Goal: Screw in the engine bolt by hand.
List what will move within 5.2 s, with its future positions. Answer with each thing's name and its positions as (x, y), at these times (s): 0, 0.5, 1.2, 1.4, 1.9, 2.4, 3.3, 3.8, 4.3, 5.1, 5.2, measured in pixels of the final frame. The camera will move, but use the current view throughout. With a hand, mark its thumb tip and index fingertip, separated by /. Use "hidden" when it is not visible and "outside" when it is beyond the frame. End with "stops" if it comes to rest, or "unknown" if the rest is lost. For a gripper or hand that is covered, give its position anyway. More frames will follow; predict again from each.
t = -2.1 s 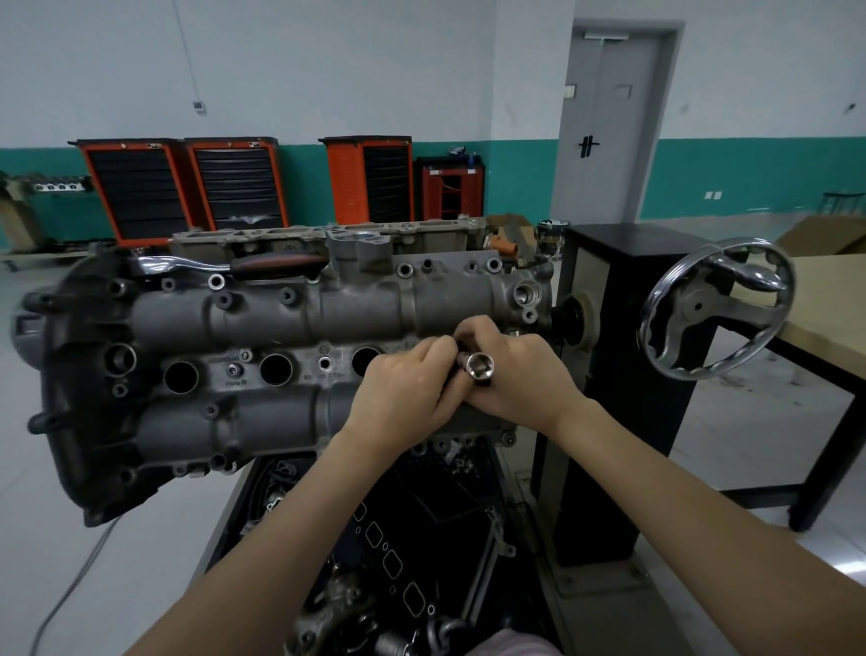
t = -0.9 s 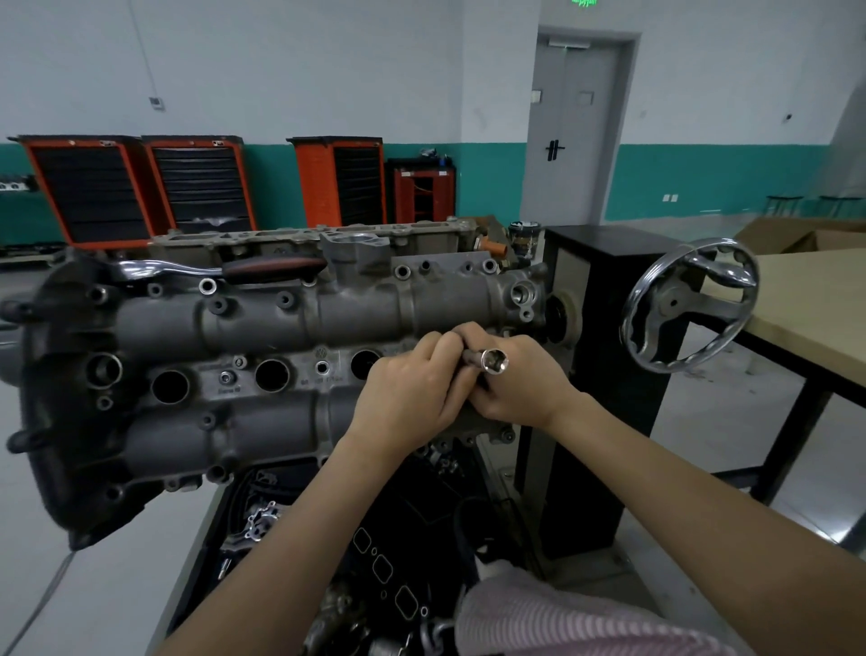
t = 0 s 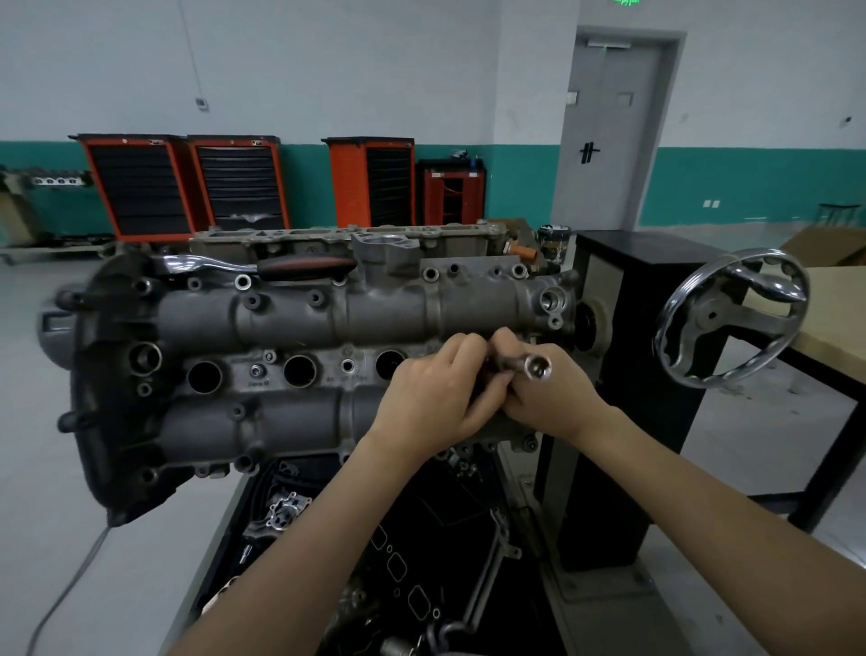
chrome socket with extension bar: (517, 364) (499, 359) (505, 359) (502, 379) (503, 382) (503, 380) (505, 372) (500, 372) (502, 378) (502, 371) (496, 379)

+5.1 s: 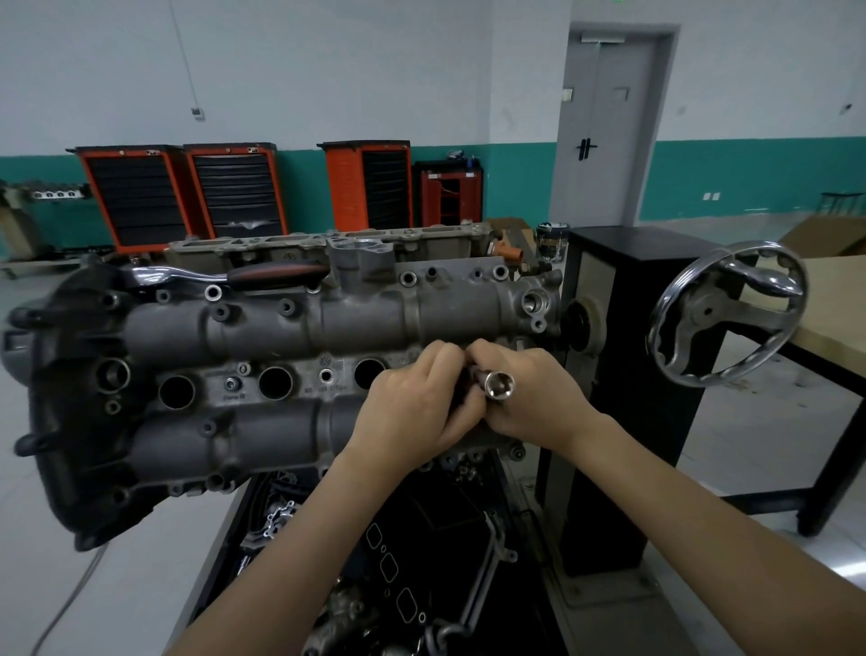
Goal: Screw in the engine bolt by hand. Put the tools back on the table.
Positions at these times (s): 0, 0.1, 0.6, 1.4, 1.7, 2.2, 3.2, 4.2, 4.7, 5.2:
left hand: (482, 376)/(456, 373) (487, 377)/(454, 374) (480, 378)/(450, 378) (474, 367)/(447, 375) (480, 377)/(448, 378) (476, 376)/(447, 375) (484, 368)/(447, 379) (482, 363)/(456, 372) (475, 359)/(458, 363) (476, 358)/(450, 376)
right hand: (473, 378)/(474, 370) (473, 377)/(480, 372) (470, 373)/(478, 370) (460, 381)/(457, 351) (467, 369)/(485, 371) (469, 371)/(481, 369) (469, 367)/(484, 365) (469, 381)/(460, 359) (472, 379)/(455, 354) (467, 381)/(452, 349)

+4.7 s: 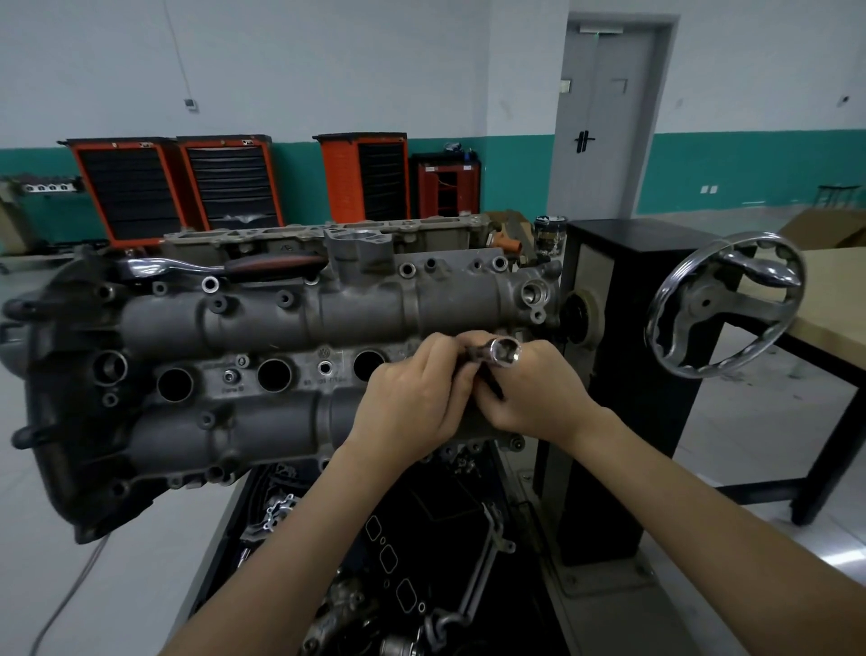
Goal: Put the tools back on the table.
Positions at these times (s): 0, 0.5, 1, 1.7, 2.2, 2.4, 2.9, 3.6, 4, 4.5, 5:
chrome socket with extension bar: (486, 353) (488, 357) (480, 361) (490, 383) (487, 368) (478, 381) (479, 375) (485, 359) (480, 356) (484, 357) (476, 362)
left hand: (475, 349)/(458, 354) (476, 349)/(450, 368) (476, 350)/(448, 360) (477, 371)/(450, 374) (483, 360)/(450, 373) (474, 363)/(444, 380) (474, 362)/(445, 381) (475, 360)/(450, 371) (475, 358)/(451, 366) (478, 361)/(451, 368) (480, 360)/(472, 349)
right hand: (472, 371)/(455, 345) (467, 372)/(451, 341) (465, 374)/(450, 344) (470, 368)/(474, 361) (473, 363)/(480, 360) (466, 366)/(481, 363) (463, 361)/(479, 362) (474, 368)/(456, 349) (463, 371)/(452, 337) (472, 364)/(464, 355) (462, 364)/(467, 355)

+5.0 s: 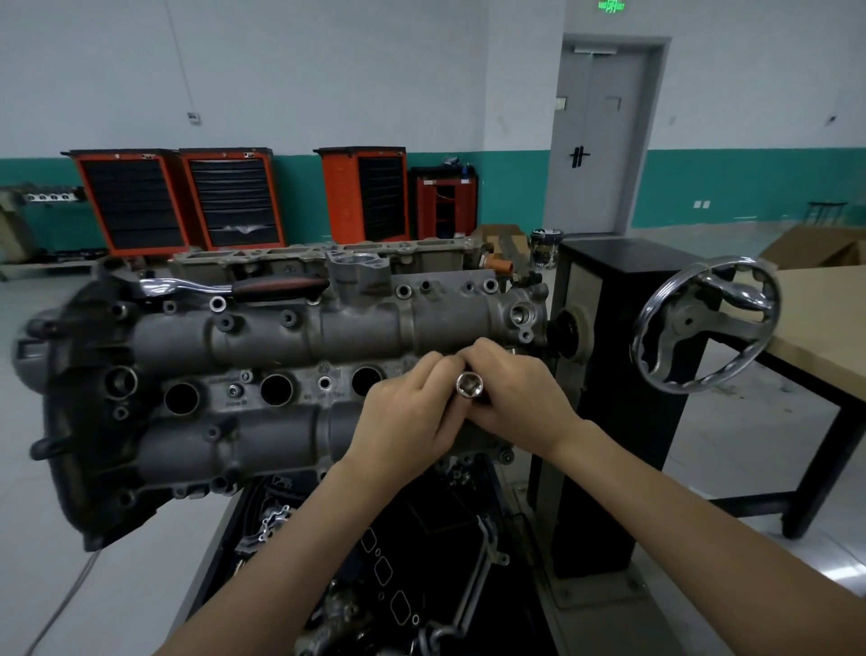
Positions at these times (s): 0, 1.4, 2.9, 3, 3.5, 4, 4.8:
chrome socket with extension bar: (467, 379) (295, 357) (196, 358) (194, 360) (297, 290) outside outside
ratchet wrench with red and black handle: (233, 288) (233, 288) (233, 288) (237, 289) (295, 219) outside outside
left hand: (470, 378)/(463, 367) (395, 358)/(366, 353) (172, 260)/(183, 291) (188, 281)/(177, 302) (284, 207)/(284, 224) outside outside
right hand: (454, 380)/(459, 372) (387, 348)/(402, 354) (226, 280)/(251, 246) (231, 287)/(260, 269) (313, 210)/(330, 253) outside outside

